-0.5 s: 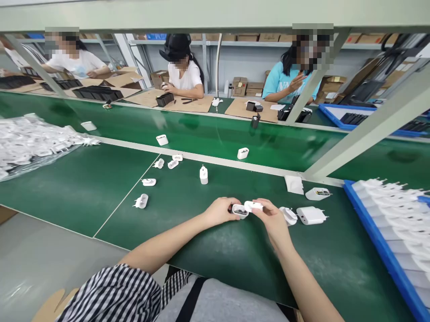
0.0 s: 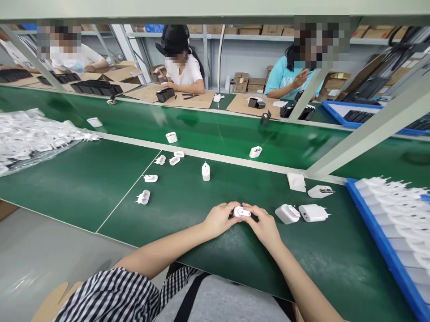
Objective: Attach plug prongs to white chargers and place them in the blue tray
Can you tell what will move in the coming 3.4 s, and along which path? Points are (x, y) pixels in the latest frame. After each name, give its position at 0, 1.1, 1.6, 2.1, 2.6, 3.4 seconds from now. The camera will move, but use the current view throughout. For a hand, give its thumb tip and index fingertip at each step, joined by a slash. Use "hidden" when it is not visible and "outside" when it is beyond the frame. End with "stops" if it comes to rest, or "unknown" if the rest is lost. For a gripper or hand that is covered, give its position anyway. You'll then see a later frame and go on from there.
white charger body: (241, 214) (290, 214) stops
white plug prong cap: (243, 211) (291, 210) stops
white plug prong cap: (174, 161) hidden (285, 224) (364, 252) (247, 210) (239, 209)
white charger body: (255, 152) (255, 152) (255, 152) (309, 155) (241, 208) (238, 209)
left hand: (241, 219)/(242, 206) (175, 157)/(175, 155) (278, 209)/(281, 208) (302, 163)/(303, 157) (237, 217)/(239, 199) (238, 217)/(239, 204)
right hand: (244, 215)/(240, 209) (292, 228)/(299, 216) (283, 225)/(282, 217) (344, 260)/(340, 247) (250, 213)/(245, 207) (240, 212)/(236, 205)

